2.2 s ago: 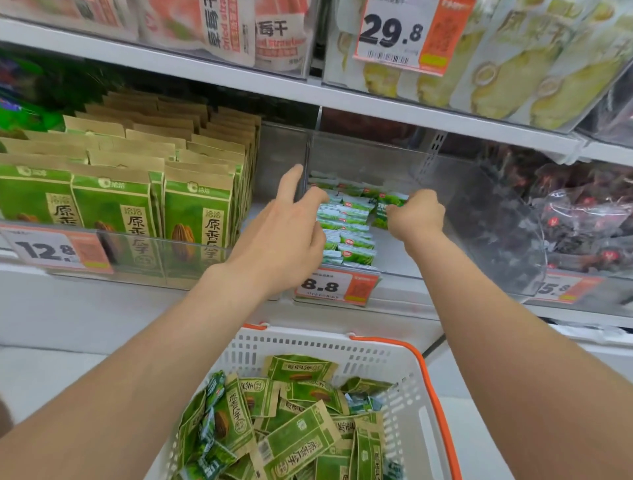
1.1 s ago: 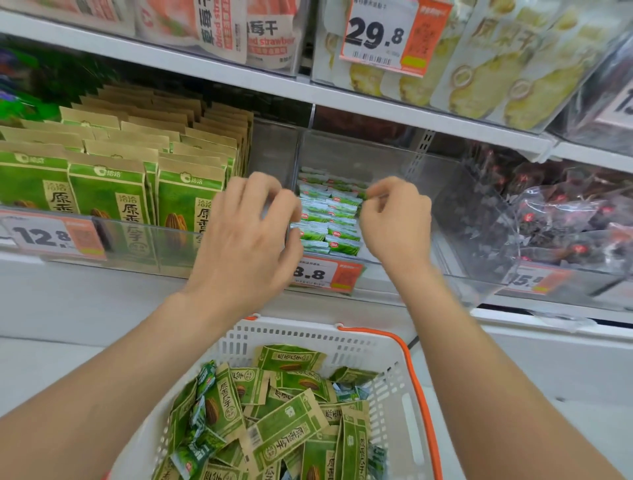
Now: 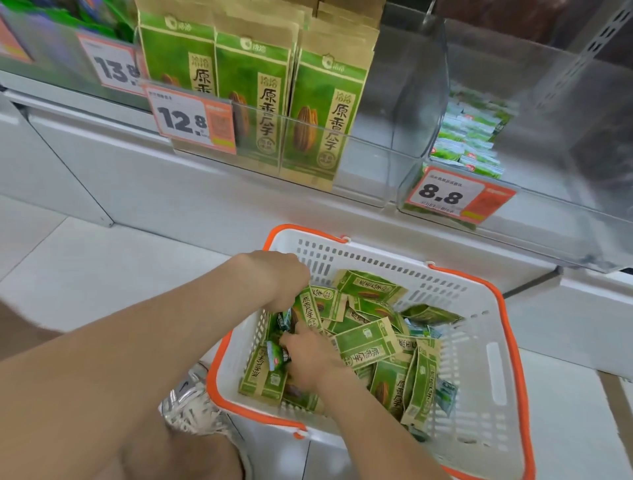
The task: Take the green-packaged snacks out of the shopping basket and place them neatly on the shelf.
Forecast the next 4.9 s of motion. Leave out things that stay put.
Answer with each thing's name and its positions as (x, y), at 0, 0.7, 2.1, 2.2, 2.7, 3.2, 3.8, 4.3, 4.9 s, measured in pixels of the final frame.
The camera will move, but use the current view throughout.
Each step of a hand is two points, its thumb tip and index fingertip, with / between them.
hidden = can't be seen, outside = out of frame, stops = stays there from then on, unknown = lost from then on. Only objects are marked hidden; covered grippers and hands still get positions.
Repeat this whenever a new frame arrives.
small green and white snack packet: (277, 354) (347, 285) (615, 96) (614, 82) (500, 138) (502, 128) (505, 132) stops
left hand: (274, 283)/(278, 294) (369, 258)/(359, 264) (485, 123)/(510, 76) (477, 125)/(503, 87) (465, 135)/(459, 132) (466, 132)/(450, 140) (516, 183)/(507, 174) (370, 331)/(356, 337) (362, 324)/(360, 325)
right hand: (295, 362)/(288, 344) (356, 274)/(355, 263) (594, 111)/(607, 109) (594, 94)/(607, 100) (515, 143)/(524, 134) (505, 136)/(520, 131) (592, 126)/(563, 115) (406, 345)/(393, 330) (368, 365)/(375, 337)

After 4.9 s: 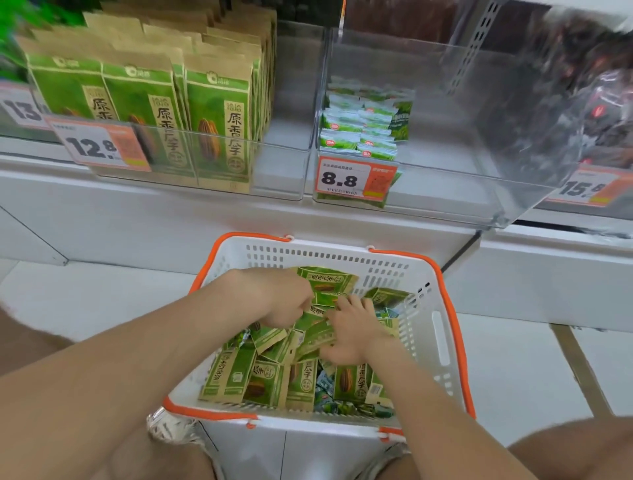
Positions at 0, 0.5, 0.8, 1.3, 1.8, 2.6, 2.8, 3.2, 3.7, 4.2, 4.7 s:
green sunflower seed bag: (315, 335) (318, 242) (315, 200) (301, 36) (299, 75) (293, 67) (297, 105) (282, 138) (297, 77) (300, 61) (297, 61)
left hand: (298, 309)/(300, 312) (324, 248)/(329, 238) (309, 167)/(330, 189) (227, 91)/(205, 53) (263, 115)/(241, 55) (255, 112)/(235, 46) (254, 118)/(241, 59) (234, 126)/(222, 72) (234, 106)/(212, 58) (236, 99)/(216, 50) (228, 102)/(222, 50)
right hand: (320, 350)/(328, 324) (329, 209)/(341, 219) (342, 175)/(366, 142) (302, 38)/outside (303, 61)/(305, 36) (304, 54)/(326, 11) (305, 76)/(316, 49) (281, 149)/(276, 116) (300, 71)/(293, 52) (307, 32)/(312, 6) (303, 66)/(324, 11)

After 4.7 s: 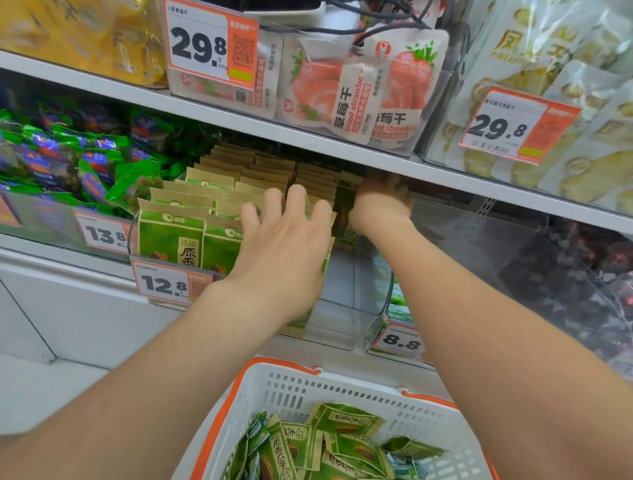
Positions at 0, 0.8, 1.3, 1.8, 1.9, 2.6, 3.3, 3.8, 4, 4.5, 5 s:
green sunflower seed bag: outside outside outside outside outside (416, 257) (347, 259) (345, 217) (345, 216) (346, 216) (356, 217)
left hand: (312, 268)/(319, 229) outside unknown
right hand: (361, 221)/(382, 182) outside outside (304, 422)/(306, 441) (327, 397)/(329, 422) (431, 240)/(447, 232) (362, 239)/(360, 227) (362, 218)/(361, 191) (364, 209)/(368, 182) (358, 227)/(376, 198) (385, 403)/(373, 408)

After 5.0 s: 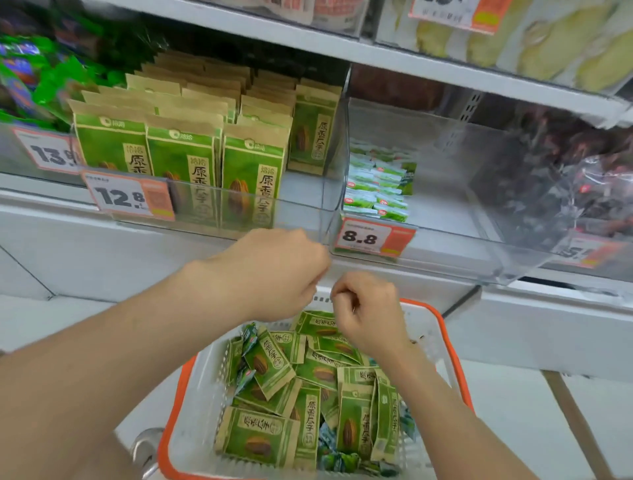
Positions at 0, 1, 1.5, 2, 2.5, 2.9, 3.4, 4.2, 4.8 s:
green sunflower seed bag: (316, 324) (309, 319) (320, 257) (348, 149) (309, 166) (312, 138) stops
green sunflower seed bag: (386, 421) (386, 421) (386, 421) (386, 421) (386, 421) (386, 421) (386, 421) (386, 421) (401, 435)
left hand: (315, 273)/(311, 277) (293, 289)/(302, 291) (312, 244)/(300, 234) (303, 162)/(290, 142) (271, 175)/(277, 131) (266, 167)/(278, 124) (273, 172)/(280, 129) (327, 340)/(323, 335) (339, 394)/(326, 397)
right hand: (345, 292)/(334, 298) (320, 322)/(319, 312) (347, 239)/(334, 232) (355, 140)/(385, 128) (302, 150)/(314, 123) (329, 133)/(335, 109) (327, 127)/(349, 82) (360, 322)/(352, 324) (380, 407)/(386, 396)

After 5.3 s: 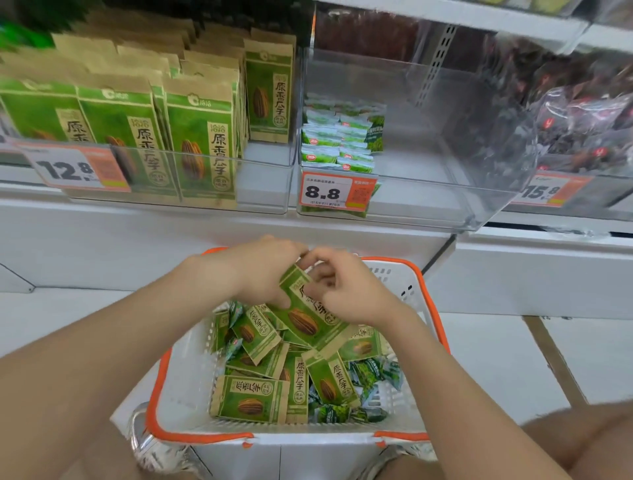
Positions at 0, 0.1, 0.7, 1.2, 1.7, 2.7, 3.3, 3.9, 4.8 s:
green sunflower seed bag: (310, 314) (304, 296) (278, 199) (238, 214) (227, 148) (257, 90) (262, 96) stops
green sunflower seed bag: (331, 379) (331, 379) (331, 379) (331, 379) (331, 379) (331, 379) (331, 379) (331, 379) (286, 298)
left hand: (289, 307)/(301, 265) (283, 299)/(289, 272) (266, 209)/(261, 178) (248, 157)/(251, 177) (248, 92)/(257, 110) (224, 131)/(203, 65) (232, 144)/(215, 84) (285, 282)/(278, 283) (263, 313)/(262, 280)
right hand: (308, 290)/(300, 275) (293, 270)/(294, 252) (322, 218)/(345, 202) (248, 288)/(264, 212) (264, 154)/(277, 108) (280, 75)/(279, 51) (283, 73)/(299, 32) (316, 229)/(304, 230) (294, 267)/(294, 269)

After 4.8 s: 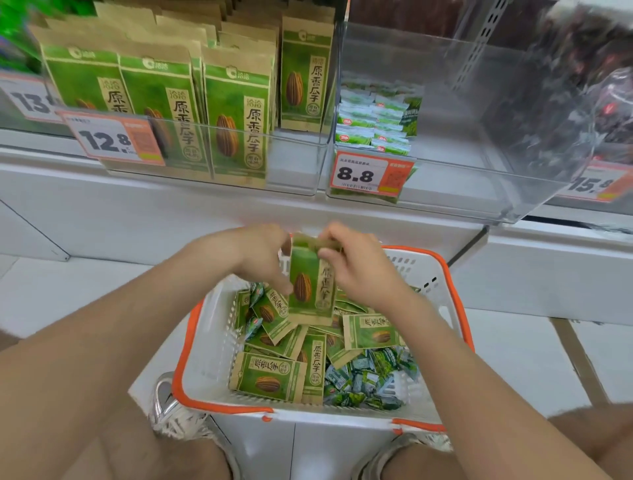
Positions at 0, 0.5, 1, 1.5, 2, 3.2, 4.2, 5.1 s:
green sunflower seed bag: (313, 280) (335, 214) (341, 2) (300, 91) (301, 85) (301, 84) (301, 84) hidden
green sunflower seed bag: (373, 331) (373, 331) (373, 331) (373, 331) (373, 331) (380, 325) (311, 224) (292, 62)
left hand: (289, 293)/(287, 262) (295, 272)/(313, 241) (275, 131)/(248, 58) (263, 138)/(248, 74) (259, 143)/(252, 84) (287, 291)/(280, 298) (292, 157)/(302, 182) (240, 132)/(254, 92)
right hand: (322, 250)/(321, 252) (366, 182)/(362, 168) (375, 1)/outside (318, 64)/(317, 51) (323, 46)/(336, 6) (372, 342)/(357, 313) (329, 204)/(326, 186) (297, 67)/(315, 19)

